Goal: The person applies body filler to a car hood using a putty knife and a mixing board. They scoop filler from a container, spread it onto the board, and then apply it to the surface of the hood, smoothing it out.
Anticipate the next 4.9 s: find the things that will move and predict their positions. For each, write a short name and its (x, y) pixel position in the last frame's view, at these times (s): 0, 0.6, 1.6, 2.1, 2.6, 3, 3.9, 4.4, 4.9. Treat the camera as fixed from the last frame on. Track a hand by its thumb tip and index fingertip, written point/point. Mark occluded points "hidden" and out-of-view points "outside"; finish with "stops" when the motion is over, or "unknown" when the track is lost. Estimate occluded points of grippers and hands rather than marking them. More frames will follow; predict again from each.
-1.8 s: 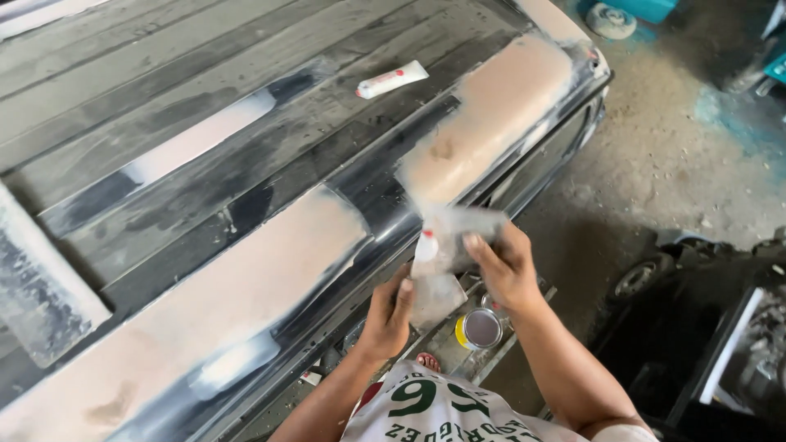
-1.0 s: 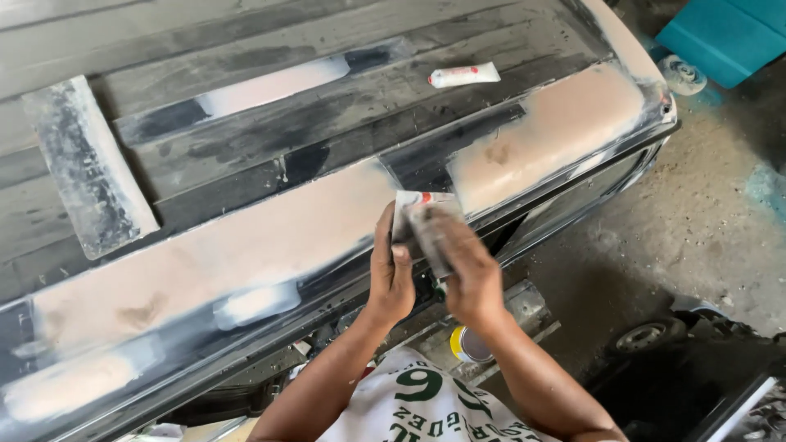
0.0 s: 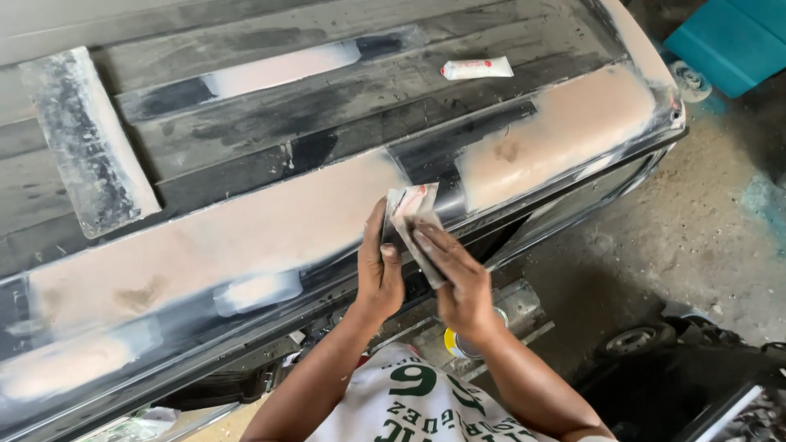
square metal putty spreader: (408, 209) (403, 248) (404, 209) (395, 221) (457, 274) (418, 236) (414, 235) (430, 216) (409, 248)
square metal putty spreader: (420, 248) (458, 232) (431, 243) (471, 230) (477, 216) (468, 230) (466, 220) (470, 206) (456, 256)
left hand: (383, 247)/(388, 200) (362, 231)/(395, 203) (376, 236)/(384, 192) (352, 229)/(375, 196) (428, 264)/(447, 226) (371, 235)/(399, 203) (375, 219)/(401, 183) (405, 259)/(399, 203) (366, 241)/(393, 204)
right hand: (429, 253)/(420, 235) (459, 262)/(447, 251) (448, 254)/(429, 234) (488, 229)/(479, 221) (496, 221)/(493, 210) (466, 237)/(448, 218) (467, 244)/(456, 241) (487, 202)/(486, 191) (467, 274)/(449, 270)

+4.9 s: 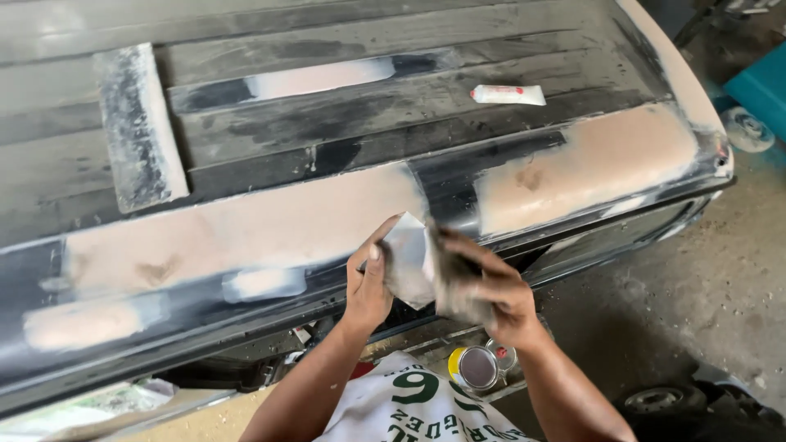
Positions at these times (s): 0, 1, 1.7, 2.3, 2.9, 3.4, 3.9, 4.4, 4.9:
square metal putty spreader: (408, 259) (396, 253) (422, 268) (374, 260) (353, 219) (364, 253) (410, 284) (360, 253) (354, 238)
square metal putty spreader: (452, 273) (450, 236) (458, 228) (434, 236) (396, 254) (440, 227) (464, 260) (415, 233) (400, 266)
left hand: (366, 247)/(398, 215) (354, 233)/(385, 201) (432, 300)/(422, 230) (351, 283)/(371, 235) (346, 269)/(338, 213) (337, 272)/(354, 225) (376, 278)/(403, 248) (359, 289)/(351, 231) (345, 276)/(339, 224)
right hand: (461, 292)/(443, 285) (462, 255)/(442, 254) (471, 222)/(471, 213) (436, 242)/(423, 221) (409, 259)/(391, 246) (450, 236)/(442, 219) (452, 271)/(455, 267) (415, 259)/(411, 228) (411, 264)/(397, 257)

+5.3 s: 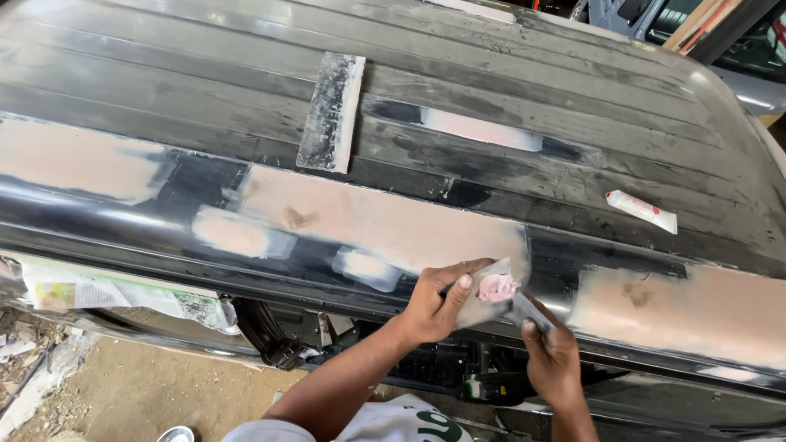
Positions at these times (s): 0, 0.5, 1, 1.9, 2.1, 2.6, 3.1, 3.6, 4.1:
square metal putty spreader: (486, 293) (506, 330) (484, 276) (480, 291) (474, 273) (475, 313) (500, 260) (493, 266) (478, 263)
square metal putty spreader: (532, 314) (541, 294) (543, 288) (527, 313) (532, 302) (532, 333) (498, 304) (520, 300) (540, 304)
left hand: (467, 279)/(492, 261) (497, 324)/(517, 290) (465, 290)/(482, 251) (453, 261)/(485, 249) (447, 286)/(469, 257) (466, 286)/(494, 271) (471, 290)/(480, 247) (461, 271)/(487, 246) (441, 262)/(466, 234)
right hand: (527, 321)/(522, 296) (557, 316)/(551, 302) (529, 303)/(538, 281) (514, 315)/(505, 294) (545, 308)/(540, 295) (546, 363)/(518, 350) (508, 324)/(510, 290) (523, 318)/(515, 301) (546, 309)/(537, 311)

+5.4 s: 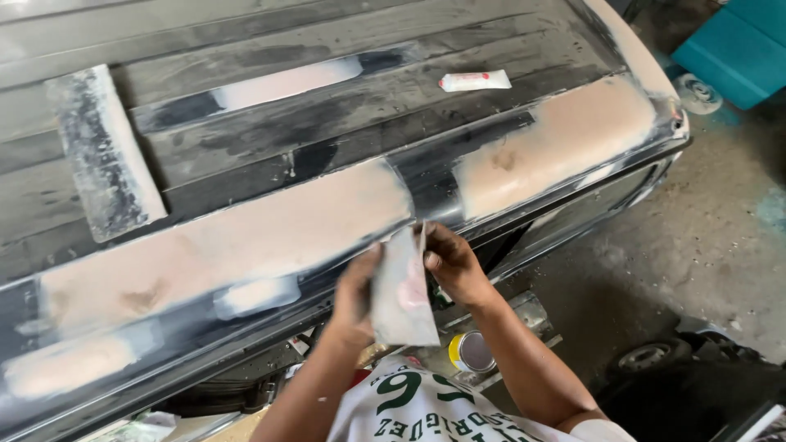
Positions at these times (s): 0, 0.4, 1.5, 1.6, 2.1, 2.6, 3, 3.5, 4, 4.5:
square metal putty spreader: (402, 290) (369, 262) (366, 266) (358, 249) (329, 237) (307, 231) (283, 288) (267, 293) (276, 287) (288, 205)
square metal putty spreader: (424, 243) (443, 253) (417, 253) (416, 230) (374, 244) (323, 263) (321, 281) (311, 266) (325, 272) (372, 197)
left hand: (395, 240)/(403, 246) (330, 235)/(342, 241) (321, 262)/(356, 231) (330, 266)/(336, 224) (310, 258)/(301, 207) (271, 272)/(274, 218) (226, 272)/(264, 239) (271, 331)/(248, 269) (225, 276)/(250, 241) (242, 203)/(265, 190)
right hand: (428, 248)/(417, 228) (458, 243)/(452, 224) (412, 258)/(392, 244) (424, 239)/(408, 224) (382, 253)/(353, 234) (341, 271)/(315, 255) (331, 302)/(312, 287) (337, 259)/(335, 245) (336, 288)/(313, 274) (376, 200)/(376, 172)

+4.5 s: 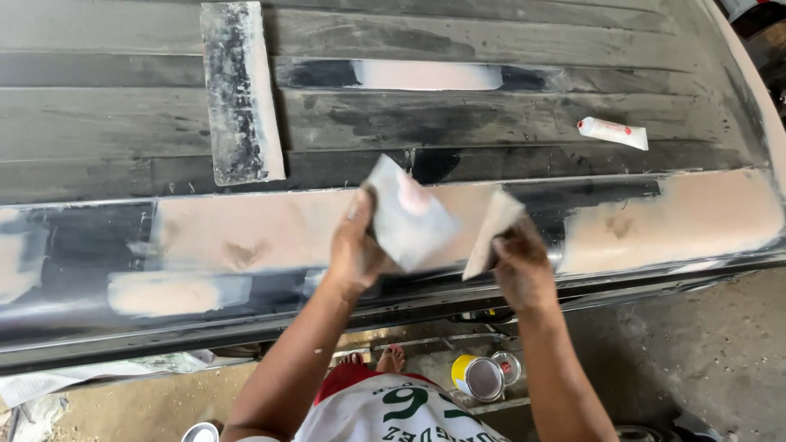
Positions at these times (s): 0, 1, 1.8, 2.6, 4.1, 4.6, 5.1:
square metal putty spreader: (408, 214) (264, 47) (262, 52) (299, 55) (285, 50) (328, 66) (303, 50)
square metal putty spreader: (493, 232) (382, 64) (362, 96) (390, 88) (426, 70) (378, 74) (433, 65)
left hand: (369, 199)/(387, 189) (233, 66)/(221, 38) (233, 62)/(223, 34) (261, 50)/(263, 26) (256, 54)/(251, 27) (296, 60)/(303, 34) (266, 52)/(264, 28)
right hand: (499, 239)/(503, 207) (407, 85)/(372, 67) (388, 108)/(360, 90) (419, 101)/(379, 76) (450, 86)/(422, 71) (412, 90)/(366, 59) (453, 81)/(425, 65)

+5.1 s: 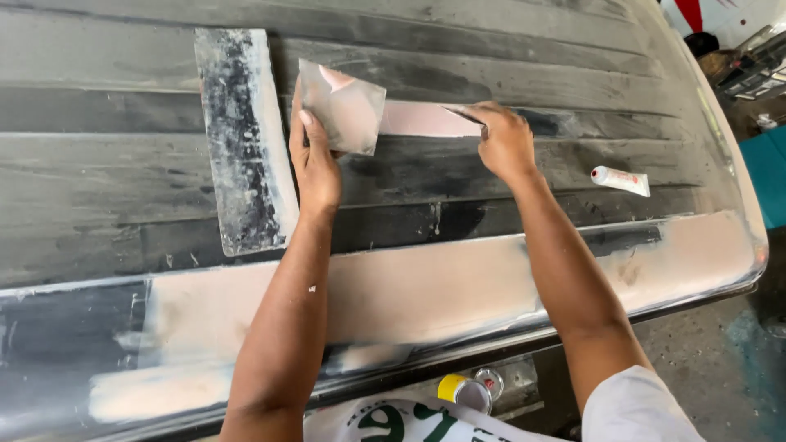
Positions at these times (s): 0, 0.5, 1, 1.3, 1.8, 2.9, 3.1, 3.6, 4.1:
square metal putty spreader: (343, 108) (345, 112) (347, 114) (344, 114) (346, 111) (300, 110) (298, 109) (370, 145) (362, 133)
square metal putty spreader: (465, 117) (450, 125) (480, 117) (482, 150) (498, 126) (376, 114) (380, 146) (420, 125) (548, 122)
left hand: (304, 112)/(296, 80) (306, 114)/(303, 80) (309, 118)/(307, 83) (307, 117)/(304, 83) (309, 114)/(302, 80) (259, 108)/(245, 80) (258, 110)/(247, 81) (328, 114)/(343, 104) (313, 109)/(328, 101)
right hand: (486, 134)/(457, 116) (478, 141)/(448, 123) (504, 128)/(475, 112) (508, 160)/(477, 140) (521, 145)/(491, 124) (409, 135)/(378, 113) (414, 156)/(381, 139) (422, 152)/(410, 125) (552, 135)/(554, 127)

